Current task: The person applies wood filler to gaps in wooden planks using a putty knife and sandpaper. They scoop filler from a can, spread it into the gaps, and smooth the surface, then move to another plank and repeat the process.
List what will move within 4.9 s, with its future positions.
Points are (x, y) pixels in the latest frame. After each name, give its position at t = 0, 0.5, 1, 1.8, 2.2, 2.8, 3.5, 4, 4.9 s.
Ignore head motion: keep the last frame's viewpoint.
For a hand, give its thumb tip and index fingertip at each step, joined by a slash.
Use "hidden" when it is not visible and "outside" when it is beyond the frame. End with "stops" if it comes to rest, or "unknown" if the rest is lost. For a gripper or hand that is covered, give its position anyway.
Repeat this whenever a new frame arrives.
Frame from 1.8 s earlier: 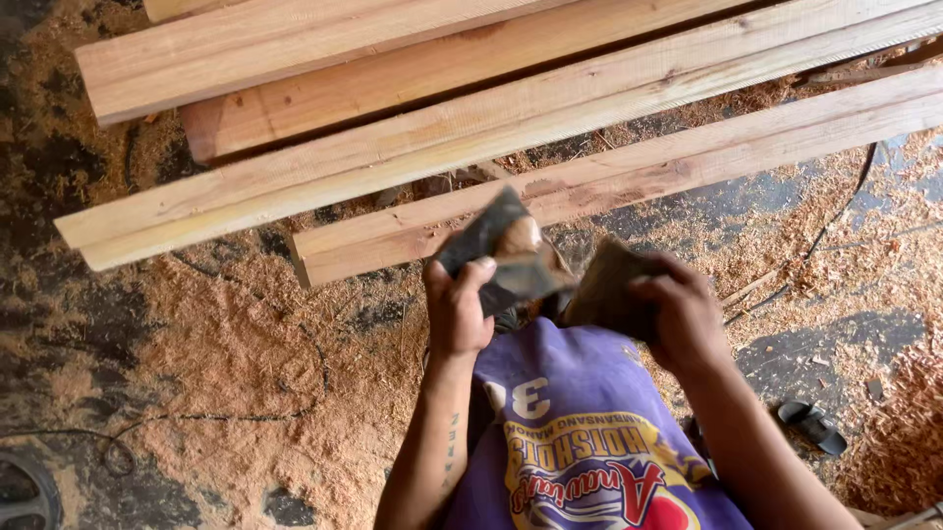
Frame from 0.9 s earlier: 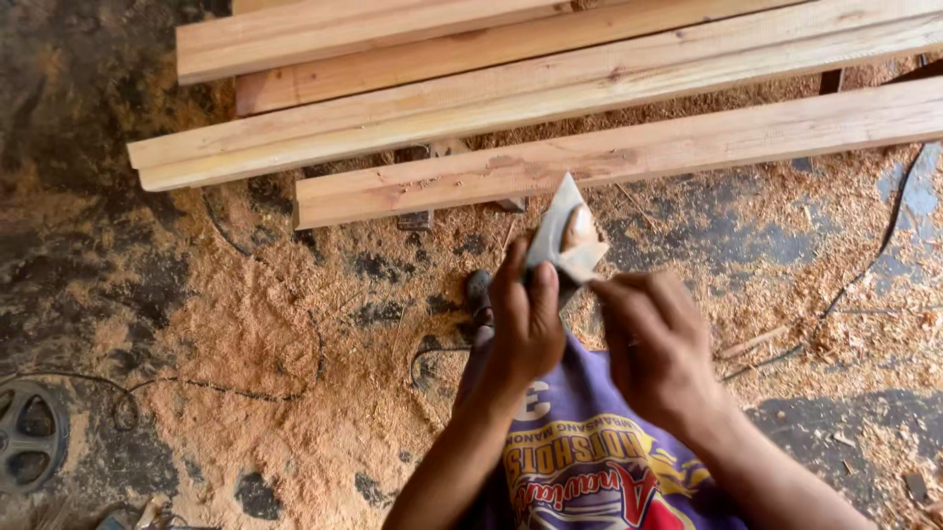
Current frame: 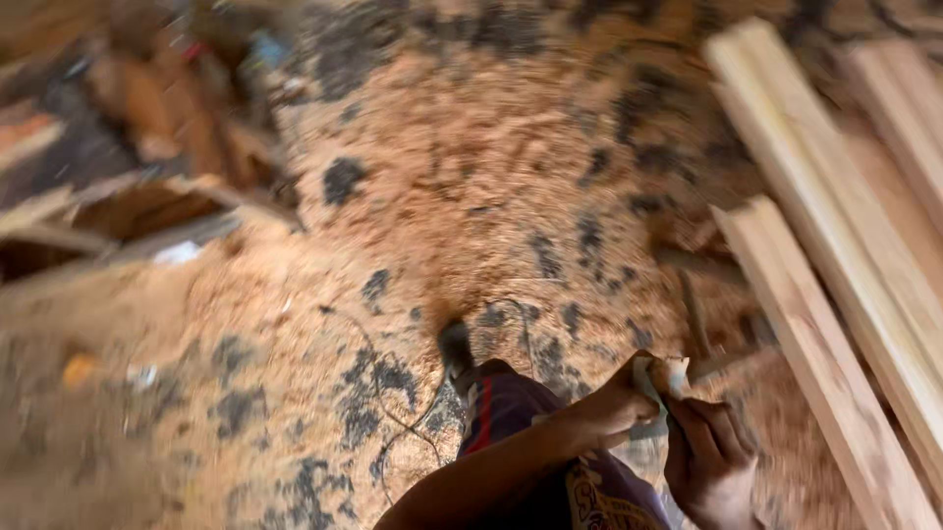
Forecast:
metal scraper blade: (657, 383) (329, 218) (266, 138) (217, 13) (195, 15) outside outside (291, 82) (265, 35)
metal scraper blade: (676, 389) (322, 218) (261, 99) outside (247, 23) outside outside (264, 40) outside
left hand: (671, 413)/(676, 371) (347, 240)/(325, 187) (280, 156)/(249, 105) (231, 64)/outside (221, 11)/(212, 17) (192, 4)/outside (216, 33)/outside (291, 53)/(305, 37) (293, 71)/(297, 51)
right hand: (677, 417)/(675, 401) (335, 236)/(319, 219) (254, 107)/(250, 103) outside outside/(246, 9) outside outside (282, 34)/(287, 40) (246, 16)/outside

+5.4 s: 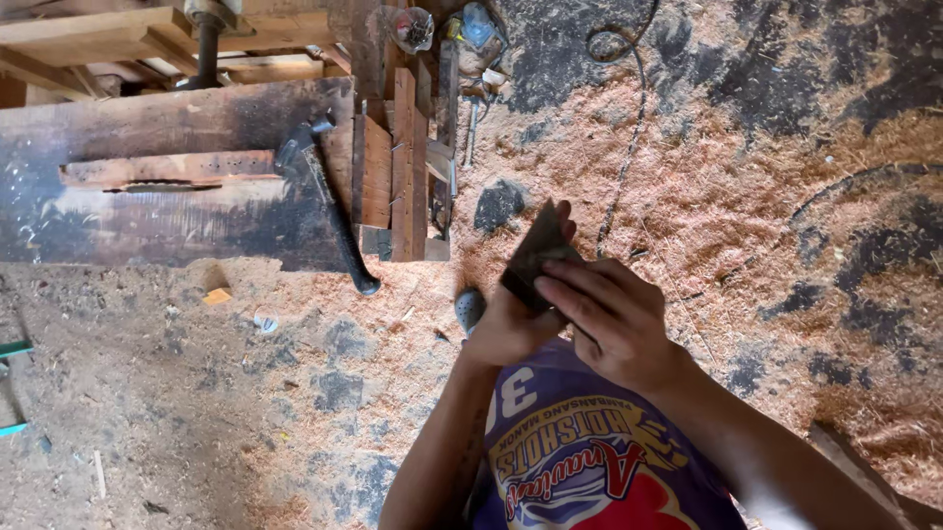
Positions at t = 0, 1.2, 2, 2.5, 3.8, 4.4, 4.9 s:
metal scraper blade: (533, 253) (484, 251) (536, 253) (576, 239) (517, 242) (564, 301) (526, 275)
metal scraper blade: (557, 277) (609, 225) (631, 226) (570, 278) (563, 264) (599, 214) (601, 340)
left hand: (564, 306)/(547, 222) (483, 279)/(467, 221) (519, 268)/(567, 222) (590, 272)/(596, 203) (525, 291)/(549, 232) (573, 334)/(568, 284) (571, 319)/(539, 266)
right hand: (570, 307)/(544, 283) (616, 231)/(607, 209) (648, 252)/(637, 220) (582, 336)/(566, 297) (524, 322)/(512, 287) (616, 206)/(610, 197) (580, 319)/(574, 300)

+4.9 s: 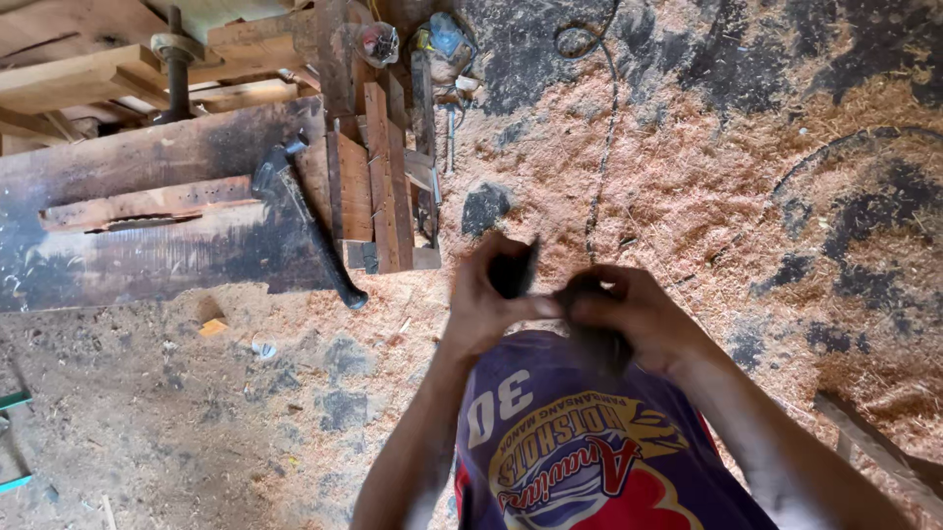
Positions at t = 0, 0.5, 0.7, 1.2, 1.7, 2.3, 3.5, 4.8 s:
metal scraper blade: (514, 269) (539, 263) (498, 222) (585, 303) (542, 228) (559, 265) (579, 237) (915, 294)
metal scraper blade: (597, 327) (630, 296) (630, 245) (564, 233) (676, 248) (575, 280) (703, 255) outside
left hand: (563, 308)/(527, 259) (554, 338)/(538, 230) (532, 289)/(505, 194) (589, 286)/(597, 228) (555, 269)/(565, 183) (563, 314)/(583, 219) (566, 267)/(564, 209) (856, 308)/(911, 283)
right hand: (573, 308)/(567, 290) (626, 288)/(625, 228) (627, 233)/(630, 215) (601, 255)/(598, 245) (679, 254)/(694, 259) (585, 301)/(580, 268) (698, 259)/(703, 246) outside

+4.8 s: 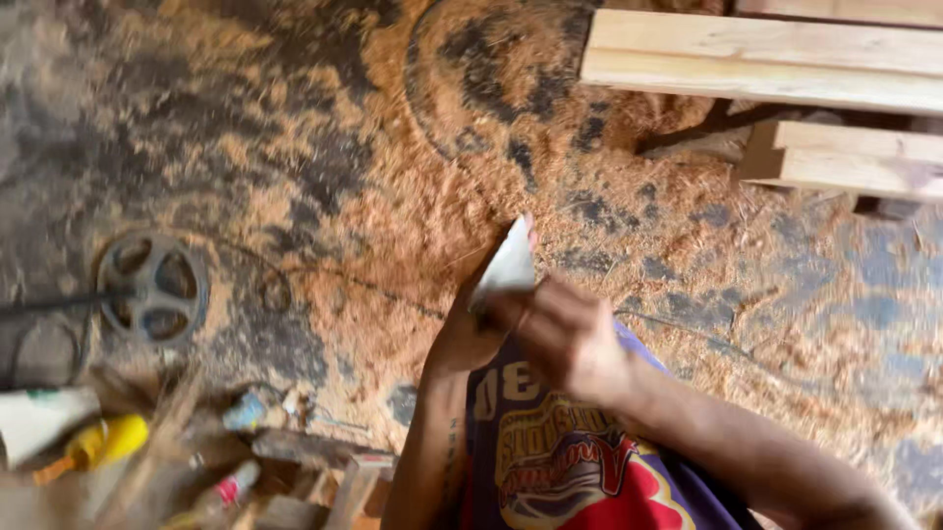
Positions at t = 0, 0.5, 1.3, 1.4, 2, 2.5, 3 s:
metal scraper blade: (507, 265) (625, 264) outside outside outside outside outside
metal scraper blade: (504, 306) (676, 251) outside outside outside outside outside
pinkish plank with filler patches: (862, 162) (862, 162) (862, 162) (862, 162) (862, 162) (862, 162) outside
left hand: (507, 323)/(498, 261) (642, 295)/(652, 249) outside outside outside outside outside
right hand: (526, 335)/(491, 300) (696, 231)/(697, 230) outside outside outside outside outside

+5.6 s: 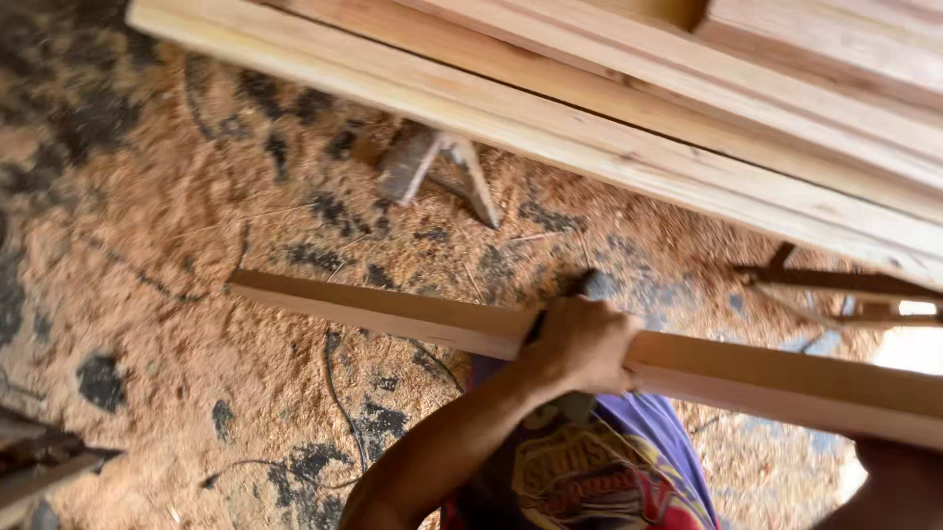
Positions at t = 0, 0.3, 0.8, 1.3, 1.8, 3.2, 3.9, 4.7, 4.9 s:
metal scraper blade: (560, 397) (552, 318) (577, 263) (547, 245) (544, 242) (531, 201) (582, 233) (617, 158) (629, 129)
metal scraper blade: (560, 397) (552, 318) (577, 263) (547, 245) (544, 242) (531, 201) (582, 233) (617, 158) (629, 129)
pinkish plank with filler patches: (707, 375) (680, 330) (728, 312) (698, 279) (744, 289) (731, 273) stops
long pale yellow plank: (634, 155) (634, 155) (634, 155) (634, 155) (634, 155) (623, 261) (569, 236) (620, 200) (650, 182)
left hand: (632, 378)/(609, 347) (600, 320)/(589, 287) (618, 273)/(605, 242) (583, 220)/(567, 201) (584, 206)/(558, 201) (548, 154)/(553, 169) (591, 179)/(586, 186) (635, 118)/(636, 128) (653, 83)/(656, 89)
right hand: outside (886, 367)/(820, 322) (835, 312)/(767, 294) (808, 269)/(745, 279) (836, 238)/(886, 249) (734, 265)/(734, 238) (723, 247)/(733, 194) (788, 223)/(814, 148) (809, 182)/(840, 106)

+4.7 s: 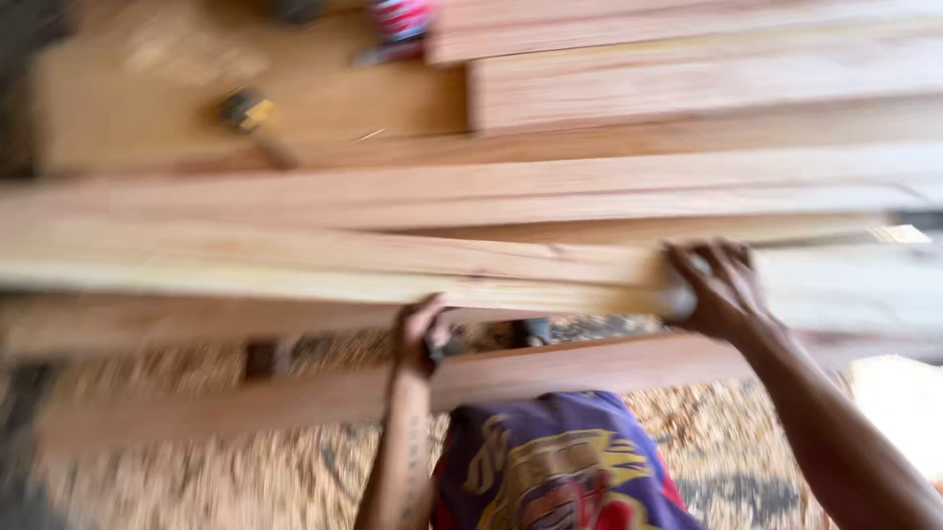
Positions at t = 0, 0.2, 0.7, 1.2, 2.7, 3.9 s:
metal scraper blade: (436, 347) (438, 308) (431, 283) (398, 261) (450, 347) (497, 424)
metal scraper blade: (436, 347) (438, 308) (431, 283) (398, 261) (450, 347) (500, 423)
long pale yellow plank: (516, 274) (551, 234) (537, 196) (516, 183) (510, 99) (510, 99)
left hand: (442, 288)/(448, 298) (448, 237)/(455, 243) (441, 207)/(449, 226) (426, 230)/(419, 143) (489, 325)/(490, 265) (486, 351)/(524, 369)
right hand: (658, 322)/(658, 232) (668, 267)/(669, 177) (677, 197)/(668, 127) (630, 198)/(609, 127) (665, 365)/(710, 358) (551, 351)/(563, 317)

